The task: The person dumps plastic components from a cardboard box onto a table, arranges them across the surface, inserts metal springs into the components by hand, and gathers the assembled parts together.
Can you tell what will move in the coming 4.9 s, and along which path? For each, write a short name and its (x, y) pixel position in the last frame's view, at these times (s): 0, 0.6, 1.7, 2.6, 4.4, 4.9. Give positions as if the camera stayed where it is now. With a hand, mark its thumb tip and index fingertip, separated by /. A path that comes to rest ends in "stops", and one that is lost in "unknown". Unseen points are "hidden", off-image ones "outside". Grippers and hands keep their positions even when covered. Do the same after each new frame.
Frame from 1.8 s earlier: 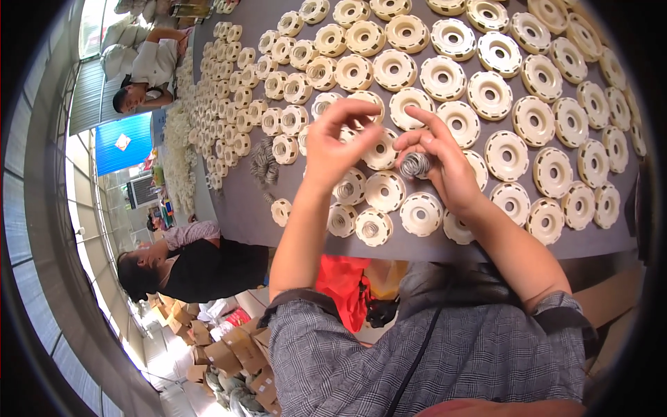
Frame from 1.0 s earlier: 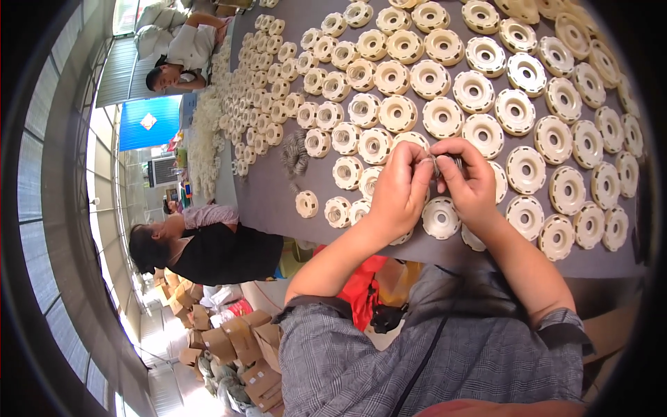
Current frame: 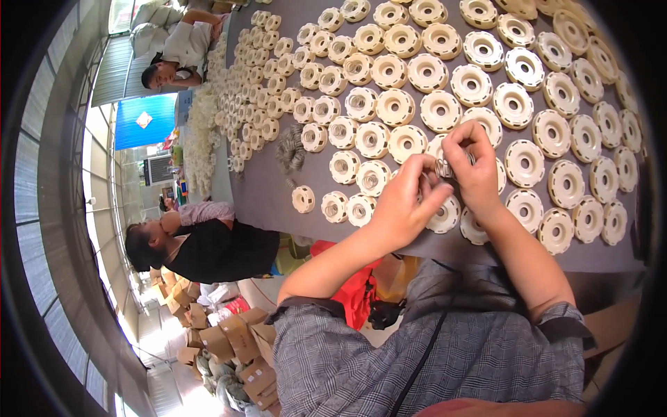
bunch of tangled metal springs: (448, 165) (474, 161) (468, 152) (439, 143) (439, 154) (445, 140)
metal coil spring: hidden (434, 189) (382, 70) (395, 70) stops
left hand: (449, 186)/(434, 175) (428, 166)/(414, 213) (382, 72)/(374, 62) (439, 155)/(430, 135) (413, 159)/(411, 170) (415, 155)/(417, 168)
right hand: (441, 146)/(452, 146) (482, 133)/(479, 142) (474, 122)/(466, 134) (446, 132)/(439, 130) (433, 161)/(429, 142) (442, 147)/(441, 131)

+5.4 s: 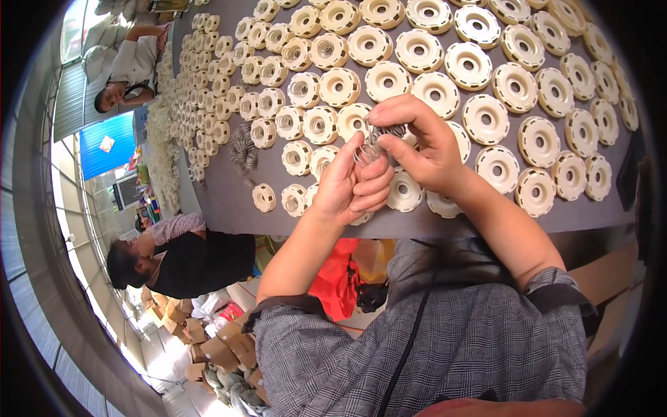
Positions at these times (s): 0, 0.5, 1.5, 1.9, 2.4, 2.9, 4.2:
bunch of tangled metal springs: (389, 131) (388, 124) (399, 101) (380, 114) (365, 148) (364, 145) (368, 127)
metal coil spring: (366, 153) (364, 139) (335, 85) stops
left hand: (351, 131)/(362, 170) (371, 148)/(365, 133) (341, 95)/(328, 79) (369, 134)/(361, 108) (336, 136)/(342, 130) (341, 149)/(347, 147) (371, 148)/(355, 126)
right hand: (380, 140)/(377, 122) (380, 132)/(378, 116) (390, 110)/(391, 89) (377, 120)/(372, 103) (366, 159)/(355, 140) (367, 156)/(357, 134) (368, 135)/(366, 120)

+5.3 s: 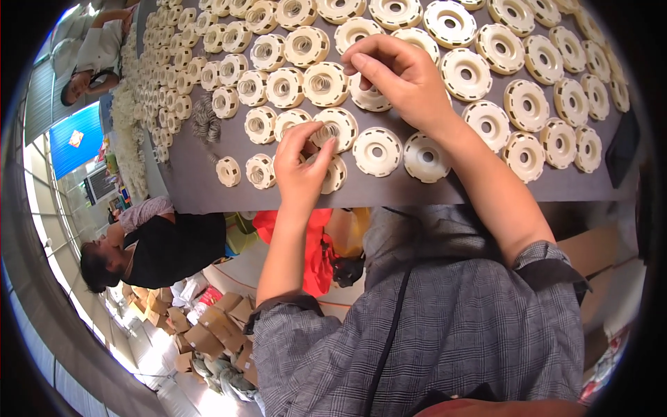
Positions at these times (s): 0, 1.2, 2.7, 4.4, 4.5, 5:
metal coil spring: (325, 133) (315, 109) stops
small cluster of metal springs: hidden hidden (208, 139) (422, 187) (421, 198) (425, 194)
left hand: (329, 141)/(318, 124) (389, 218)/(385, 200) (214, 146)/(201, 144) (409, 178)/(418, 195) (403, 167)/(410, 215) (403, 187)/(415, 233)
right hand: (353, 60)/(345, 62) (472, 229)/(475, 217) (463, 175)/(461, 174) (431, 199)/(435, 183) (434, 207)/(438, 195) (444, 183)/(445, 183)

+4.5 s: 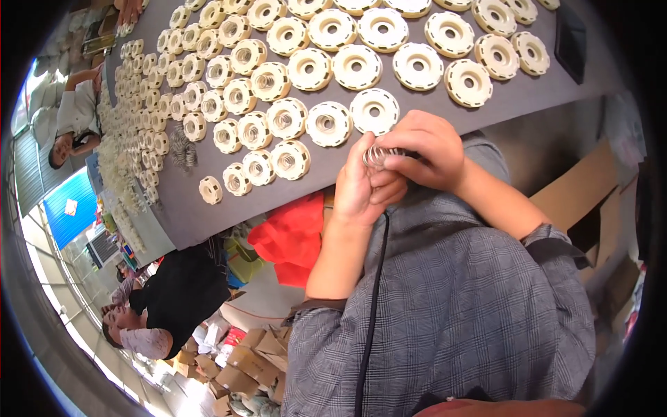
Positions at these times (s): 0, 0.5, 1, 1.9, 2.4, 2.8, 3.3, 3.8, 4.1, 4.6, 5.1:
small cluster of metal springs: (381, 155) (384, 150) (389, 147) (411, 109) (390, 125) (296, 76) (310, 68) stops
bunch of tangled metal springs: hidden hidden hidden hidden hidden hidden hidden (187, 153) (181, 158) (417, 144) (406, 136)
left hand: (352, 130)/(372, 170) (356, 146)/(384, 188) (369, 137)/(395, 149) (380, 128)/(368, 110) (398, 139)/(387, 113) (303, 81)/(290, 61) (254, 103)/(242, 94) (201, 157)/(188, 157) (192, 160)/(182, 164) (420, 161)/(407, 134) (409, 151)/(396, 131)
right hand: (387, 150)/(385, 137) (388, 125)/(390, 126) (390, 119)/(394, 118) (418, 101)/(416, 97) (400, 107)/(392, 104) (410, 133)/(406, 121) (423, 123)/(414, 113) (427, 117)/(416, 109) (426, 117)/(414, 108) (414, 133)/(404, 123) (400, 137)/(388, 122)

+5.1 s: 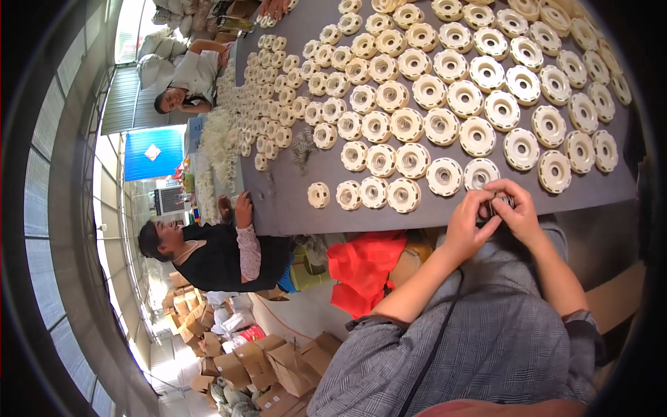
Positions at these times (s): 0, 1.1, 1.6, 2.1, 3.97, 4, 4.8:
bunch of tangled metal springs: (496, 205) (484, 201) (491, 203) (498, 206) (502, 197) (513, 197) (526, 196)
metal coil spring: hidden hidden hidden hidden (477, 192) (478, 187) (473, 138)
left hand: (495, 218)/(490, 199) (484, 211)/(472, 206) (479, 210)/(471, 216) (505, 215)/(488, 199) (478, 201)/(468, 181) (477, 196)/(468, 178) (501, 196)/(505, 174)
right hand: (492, 204)/(486, 190) (479, 205)/(474, 194) (492, 190)/(488, 186) (499, 206)/(500, 198) (510, 182)/(497, 181) (517, 176)/(503, 177) (539, 174)/(521, 157)

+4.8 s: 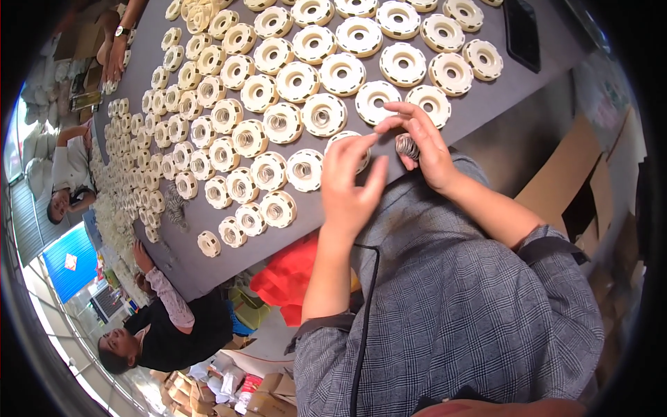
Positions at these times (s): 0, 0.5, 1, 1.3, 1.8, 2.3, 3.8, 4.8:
bunch of tangled metal springs: (407, 147) (380, 179) (391, 178) (386, 167) (393, 155) (443, 92) (414, 153) (461, 100)
metal coil spring: hidden hidden (378, 193) (380, 185) (383, 172) (375, 109) (379, 103) (379, 103)
metal coil spring: hidden hidden hidden hidden hidden hidden (406, 163) (420, 114)
left hand: (378, 161)/(372, 137) (383, 185)/(366, 177) (363, 171)/(380, 198) (354, 161)/(382, 192) (391, 174)/(383, 160) (379, 123)/(366, 101) (398, 158)/(418, 181) (420, 129)/(416, 106)
right hand: (411, 118)/(386, 109) (376, 171)/(370, 180) (382, 177)/(383, 164) (384, 154)/(378, 143) (388, 155)/(385, 144) (450, 89)/(444, 81) (417, 148)/(409, 140) (468, 101)/(463, 90)

